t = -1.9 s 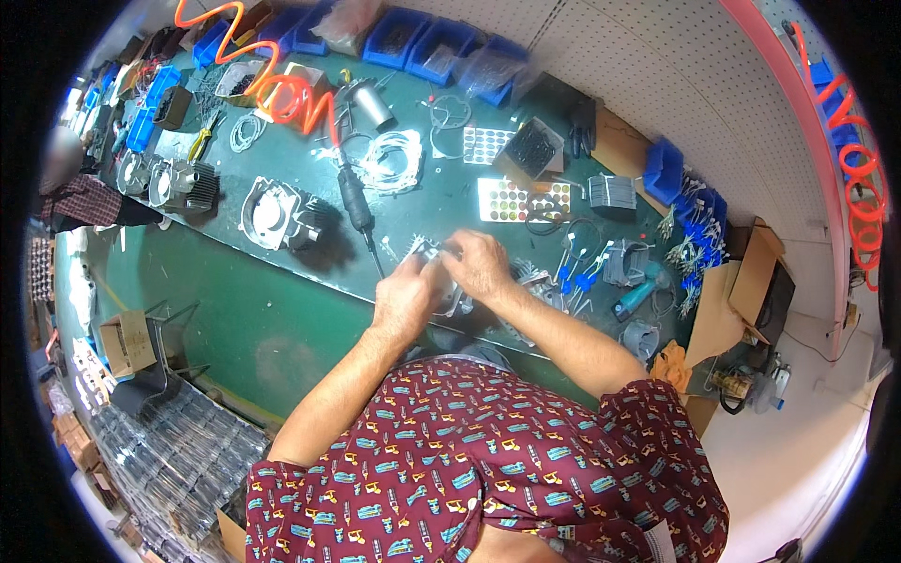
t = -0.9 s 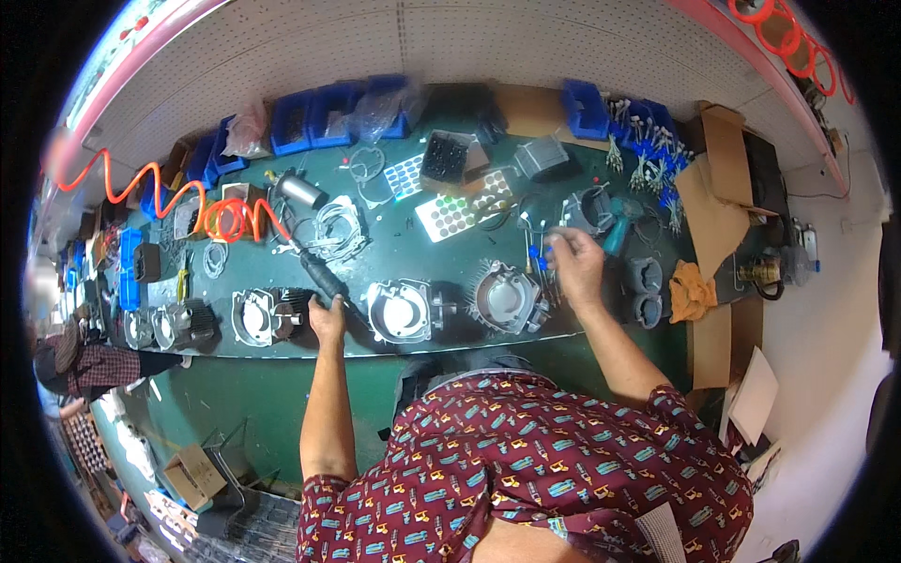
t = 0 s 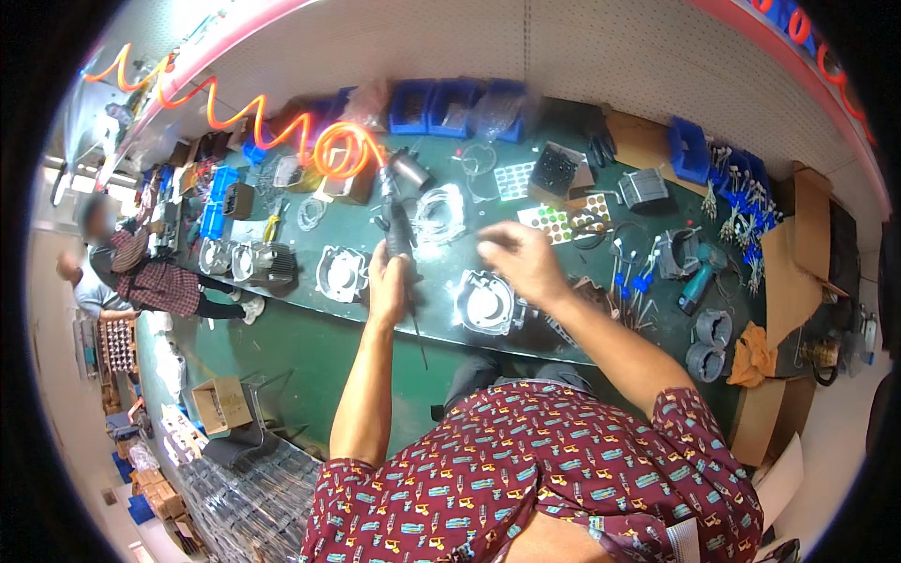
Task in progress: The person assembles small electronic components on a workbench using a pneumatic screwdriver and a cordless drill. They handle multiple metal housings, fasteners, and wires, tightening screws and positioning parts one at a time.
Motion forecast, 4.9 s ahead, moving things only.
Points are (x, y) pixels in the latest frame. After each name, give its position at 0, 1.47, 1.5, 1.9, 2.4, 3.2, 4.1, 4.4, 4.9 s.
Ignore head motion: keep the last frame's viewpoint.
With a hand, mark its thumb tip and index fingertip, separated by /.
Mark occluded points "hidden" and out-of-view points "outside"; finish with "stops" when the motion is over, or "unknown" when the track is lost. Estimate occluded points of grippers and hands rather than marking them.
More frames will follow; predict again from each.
black pneumatic screwdriver with orange coiled hose: (397, 232) (346, 248) (347, 252) (340, 259) (381, 214) (450, 242) (474, 242) (515, 240) (549, 267)
finned metal lamp housing: (487, 303) (487, 303) (487, 303) (487, 303) (487, 303) (487, 303) (537, 308) (539, 307) (544, 309)
left hand: (402, 256)/(401, 242) (325, 209)/(340, 200) (323, 217)/(338, 210) (316, 225)/(324, 204) (363, 182)/(369, 181) (455, 232)/(457, 209) (499, 240)/(495, 221) (544, 257)/(547, 236) (565, 283)/(573, 264)
right hand: (484, 250)/(479, 238) (537, 250)/(531, 249) (534, 253)/(527, 254) (525, 231)/(521, 226) (560, 288)/(558, 279) (554, 316)/(559, 307) (552, 304)/(573, 278) (555, 303)/(563, 282) (552, 300)/(557, 281)

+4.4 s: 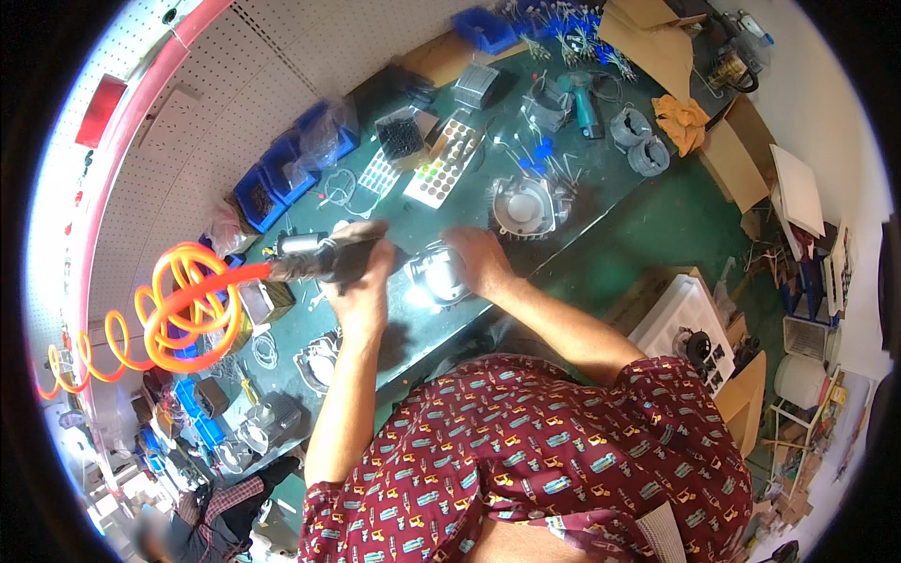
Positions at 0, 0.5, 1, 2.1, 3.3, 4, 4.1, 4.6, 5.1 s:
black pneumatic screwdriver with orange coiled hose: (349, 259) (388, 253) (376, 259) (309, 410) (473, 327) (294, 386) (294, 382) (292, 365) (340, 368)
left hand: (387, 245)/(374, 228) (422, 247)/(413, 228) (408, 243)/(393, 216) (330, 401)/(296, 379) (495, 308)/(486, 294) (278, 377)/(265, 360) (279, 374)/(266, 358) (275, 351)/(267, 340) (358, 344)/(335, 338)
right hand: (455, 255)/(445, 235) (450, 255)/(439, 238) (445, 256)/(437, 240) (428, 197)/(420, 195) (440, 237)/(448, 231) (460, 267)/(449, 259) (459, 271)/(447, 264) (460, 281)/(445, 282) (460, 291)/(436, 289)

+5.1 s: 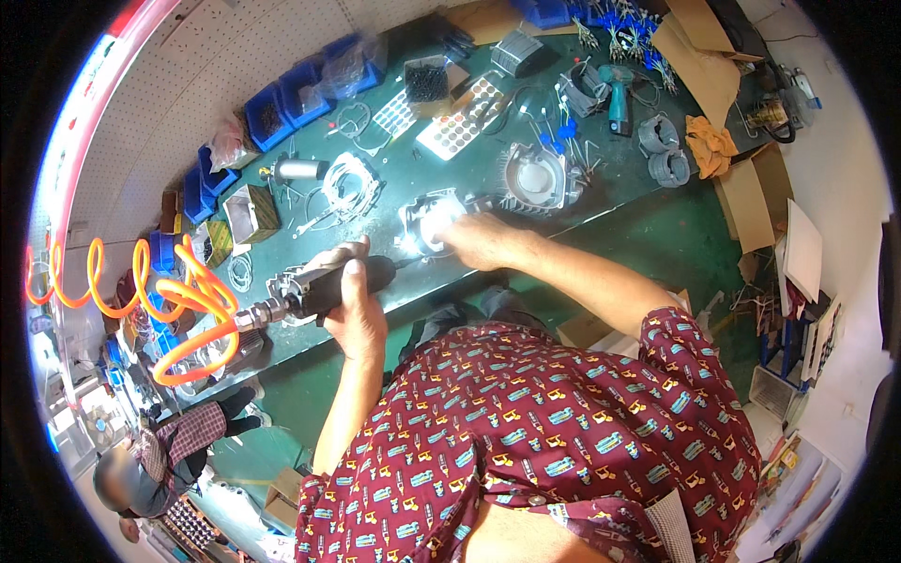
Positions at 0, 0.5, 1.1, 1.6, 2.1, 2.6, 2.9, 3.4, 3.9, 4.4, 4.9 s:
black pneumatic screwdriver with orange coiled hose: (331, 287) (328, 293) (333, 324) (359, 310) (368, 305) (349, 274) (317, 289) (283, 319) (283, 255) (280, 240) (279, 242)
finned metal lamp housing: (438, 222) (435, 224) (427, 229) (421, 232) (428, 232) (465, 203) stops
left hand: (355, 266)/(333, 256) (352, 267)/(333, 259) (366, 289)/(347, 278) (396, 282)/(376, 258) (407, 274)/(395, 275) (398, 248)/(372, 233) (361, 259)/(330, 243) (327, 296)/(300, 279) (282, 241)/(274, 221) (270, 225)/(265, 208) (268, 229)/(261, 212)
right hand: (461, 245)/(438, 239) (446, 206)/(437, 186) (437, 208)/(425, 197) (433, 210)/(419, 196) (426, 219)/(412, 200) (449, 193)/(446, 174) (455, 278)/(461, 272) (442, 259)/(454, 266) (467, 233)/(462, 228) (468, 200)/(466, 194) (463, 197)/(455, 196)

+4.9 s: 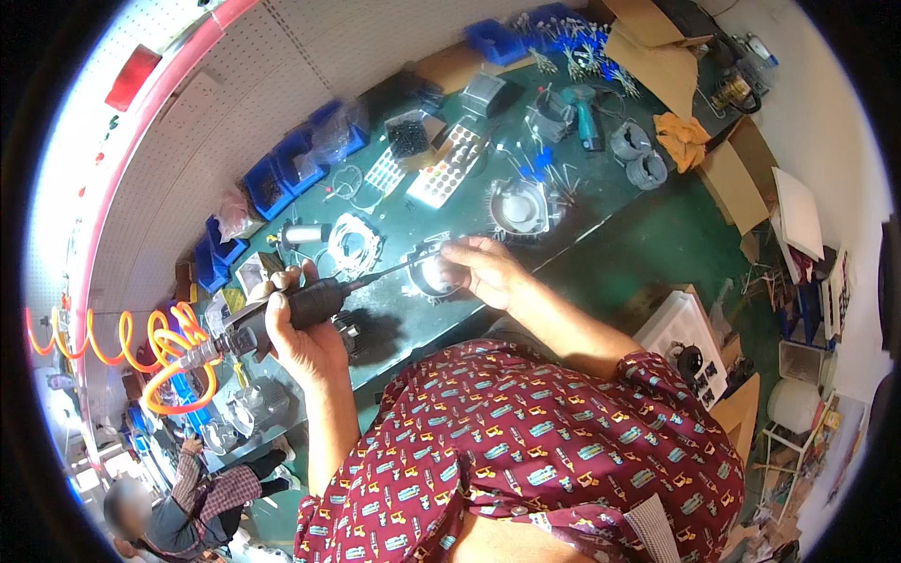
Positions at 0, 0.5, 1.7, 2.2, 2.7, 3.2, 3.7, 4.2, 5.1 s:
black pneumatic screwdriver with orange coiled hose: (289, 312) (280, 310) (384, 302) (388, 296) (424, 274) (199, 395) (195, 439) (212, 428) (254, 372)
finned metal lamp housing: (436, 267) (436, 267) (438, 263) (441, 264) (380, 295) (298, 339) stops
left hand: (277, 302)/(268, 287) (270, 291)/(260, 279) (420, 285)/(410, 279) (421, 278)/(411, 270) (442, 264)/(422, 248) (212, 393)/(193, 376) (198, 432)/(195, 423) (215, 416)/(207, 411) (233, 367)/(229, 351)
right hand: (449, 248)/(441, 248) (447, 261)/(436, 257) (451, 256)/(440, 239) (453, 255)/(439, 240) (453, 264)/(450, 238) (404, 237)/(393, 225) (285, 277)/(289, 275) (288, 262)/(285, 259) (433, 304)/(425, 300)

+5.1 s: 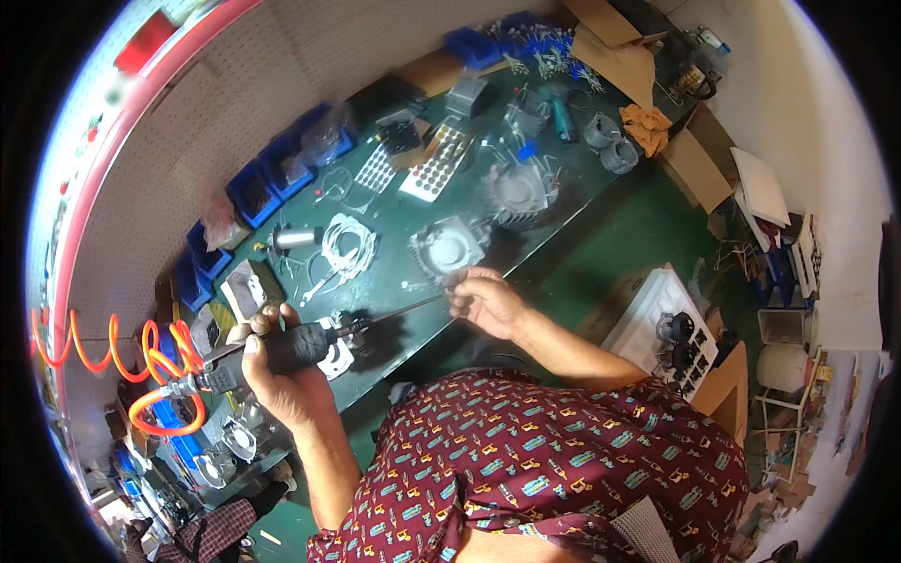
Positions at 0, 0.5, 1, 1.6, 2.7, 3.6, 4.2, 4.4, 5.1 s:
black pneumatic screwdriver with orange coiled hose: (275, 353) (241, 354) (234, 352) (246, 357) (337, 325) (345, 306) (369, 264) (372, 266) (380, 246)
finned metal lamp housing: (448, 249) (448, 249) (448, 249) (448, 249) (379, 302) (384, 312) (397, 299) (403, 298) (403, 291)
left hand: (251, 347)/(245, 329) (224, 342)/(220, 330) (214, 341)/(218, 323) (245, 343)/(232, 329) (374, 312)/(361, 300) (377, 296)/(369, 284) (405, 270)/(402, 261) (406, 268)/(402, 261) (415, 253)/(409, 250)
right hand: (458, 288)/(450, 284) (410, 295)/(397, 293) (409, 296)/(397, 293) (395, 307)/(391, 290) (374, 335)/(386, 278) (372, 333)/(383, 276) (384, 312)/(400, 258) (385, 309)/(400, 255) (387, 305)/(403, 248)

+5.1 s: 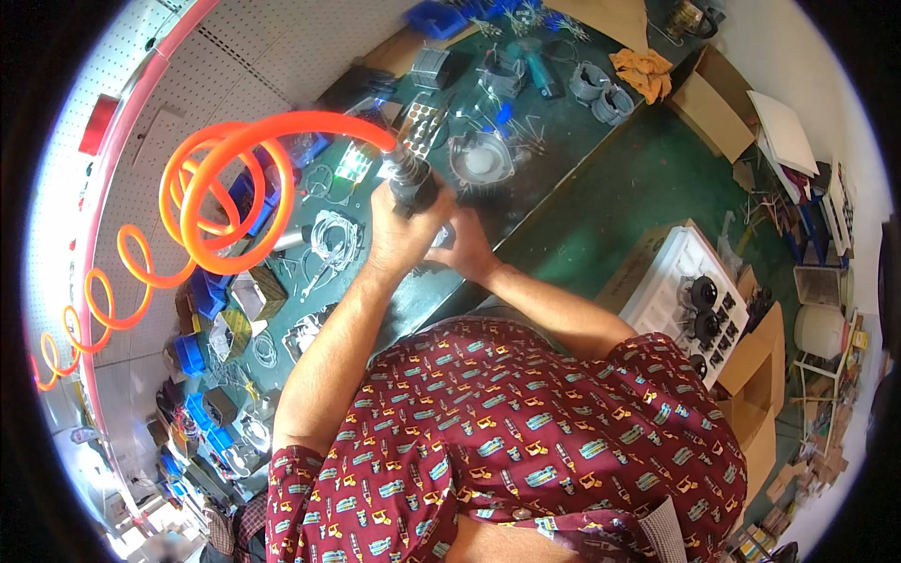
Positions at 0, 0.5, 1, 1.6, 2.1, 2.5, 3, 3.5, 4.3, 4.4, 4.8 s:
black pneumatic screwdriver with orange coiled hose: (412, 187) (416, 180) (413, 198) (397, 233) (340, 273) (299, 315) (350, 308) (345, 312) (261, 405) (234, 444) (216, 498)
finned metal lamp housing: (442, 238) (444, 237) (447, 242) (425, 248) (407, 253) stops
left hand: (451, 191)/(445, 189) (451, 187)/(446, 185) (449, 200)/(443, 197) (436, 223)/(423, 213) (386, 249)/(361, 230) (336, 290)/(312, 276) (375, 294)/(354, 283) (366, 299)/(349, 291) (277, 389)/(264, 383) (241, 424)/(227, 420) (211, 482)/(205, 482)
right hand: (427, 257)/(438, 195) (428, 256)/(438, 196) (430, 259)/(442, 201) (430, 268)/(439, 211) (448, 264)/(441, 229) (500, 181)/(502, 182) (526, 185)/(522, 183) (527, 183)/(518, 182) (422, 85)/(418, 77) (374, 184)/(367, 173) (281, 424)/(260, 396)

